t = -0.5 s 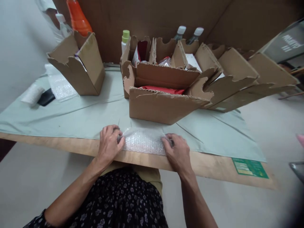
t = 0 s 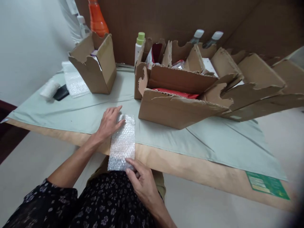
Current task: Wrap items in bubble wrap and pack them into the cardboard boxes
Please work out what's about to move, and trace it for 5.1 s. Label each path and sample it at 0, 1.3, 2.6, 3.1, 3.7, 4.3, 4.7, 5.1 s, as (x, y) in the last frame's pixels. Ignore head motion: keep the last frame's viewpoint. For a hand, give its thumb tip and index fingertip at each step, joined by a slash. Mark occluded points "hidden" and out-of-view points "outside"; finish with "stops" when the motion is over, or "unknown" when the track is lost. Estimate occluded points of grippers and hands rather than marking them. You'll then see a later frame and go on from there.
bubble wrap sheet: (123, 142) (118, 130) (117, 129) (143, 153) (189, 67) (154, 108) (154, 96) (154, 96)
cardboard box with red snack packets: (180, 101) (180, 101) (180, 101) (180, 101) (180, 101) (174, 93) (180, 97) (174, 105)
left hand: (121, 118)/(122, 106) (109, 144)/(114, 141) (106, 137)/(107, 130) (133, 152)/(136, 153) (149, 117)/(141, 98) (148, 121)/(147, 102) (146, 119)/(141, 99) (153, 122)/(145, 104)
right hand: (127, 169)/(122, 158) (124, 141)/(118, 139) (126, 131)/(122, 130) (145, 158)/(142, 141) (205, 67)/(194, 65) (155, 104)/(154, 107) (249, 98)/(244, 84) (190, 124)/(193, 118)

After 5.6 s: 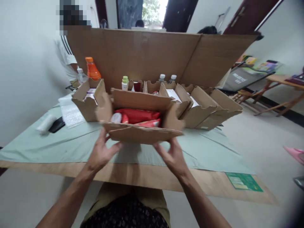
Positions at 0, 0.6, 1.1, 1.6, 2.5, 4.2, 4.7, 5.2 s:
cardboard box with red snack packets: (139, 122) (106, 138) (97, 127) (106, 111) (112, 102) stops
cardboard box with white and purple packs: (89, 100) (89, 100) (89, 100) (89, 100) (90, 101) hidden (152, 124) (152, 124)
bubble wrap sheet: (72, 114) (72, 114) (72, 114) (72, 114) hidden (72, 113) (104, 136) (137, 166)
left hand: (122, 143)/(114, 126) (105, 174)/(88, 158) (111, 171)/(98, 154) (113, 143)/(109, 128) (82, 106)/(84, 107) (76, 120)/(78, 120) (107, 146)/(109, 147) (126, 166)/(128, 159)
right hand: (155, 144)/(158, 134) (127, 135)/(130, 118) (117, 123)/(117, 112) (126, 124)/(122, 122) (125, 124)/(123, 123) unknown

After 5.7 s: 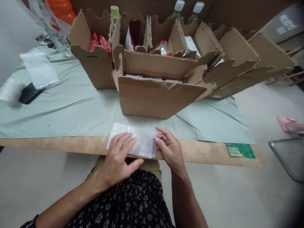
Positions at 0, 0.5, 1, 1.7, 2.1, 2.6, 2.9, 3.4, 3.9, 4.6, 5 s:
bubble wrap sheet: (134, 141) (134, 137) (136, 132) (132, 131) (135, 131) (137, 132) (136, 132) (152, 137) (129, 132) (125, 129) (128, 129)
left hand: (138, 154)/(136, 137) (100, 130)/(98, 126) (95, 125)/(87, 109) (129, 143)/(127, 125) (120, 135)/(115, 120) (107, 142)/(108, 130) (132, 150)/(135, 140) (147, 152)/(149, 139) (120, 130)/(120, 120) (110, 125)/(107, 113) (124, 136)/(125, 122)
right hand: (155, 137)/(155, 129) (169, 135)/(169, 128) (180, 128)/(181, 121) (154, 139)/(160, 123) (159, 137)/(166, 123) (174, 135)/(177, 130) (170, 134)/(173, 134) (180, 140)/(192, 125) (146, 138)/(143, 131) (140, 137)/(137, 133) (130, 138)/(132, 123)

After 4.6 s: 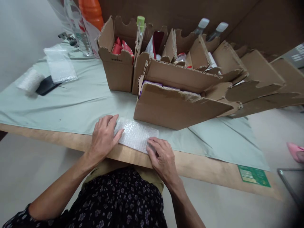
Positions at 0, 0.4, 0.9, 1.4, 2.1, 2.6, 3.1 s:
bubble wrap sheet: (135, 135) (137, 135) (141, 137) (139, 140) (152, 141) (182, 88) (187, 89)
left hand: (120, 128)/(119, 116) (132, 141)/(135, 127) (130, 137)/(131, 125) (123, 137)/(115, 118) (128, 135)/(126, 123) (157, 78)/(155, 82) (171, 73)/(164, 77)
right hand: (150, 145)/(146, 141) (138, 145)/(141, 129) (157, 139)/(160, 141) (162, 148)/(165, 151) (184, 146)/(189, 133) (209, 90)/(224, 96) (213, 90)/(214, 91)

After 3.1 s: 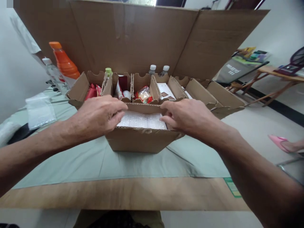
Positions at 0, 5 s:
right hand: (162, 118)/(165, 118) (76, 144)/(72, 145)

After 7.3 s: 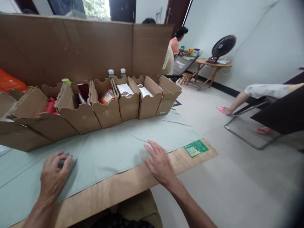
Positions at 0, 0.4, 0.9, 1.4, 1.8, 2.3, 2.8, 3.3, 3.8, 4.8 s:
left hand: (71, 157)/(69, 159) (81, 156)/(75, 149) (77, 156)/(72, 147) (76, 157)/(72, 148) (78, 157)/(73, 148) (80, 155)/(75, 148) (98, 144)/(95, 138) (98, 144)/(95, 139) (99, 144)/(97, 139) (106, 147)/(103, 136)
right hand: (145, 158)/(142, 149) (142, 161)/(141, 151) (140, 158)/(139, 150) (140, 159)/(139, 151) (141, 158)/(140, 151) (148, 157)/(144, 153) (173, 98)/(167, 95) (161, 90)/(162, 89) unknown

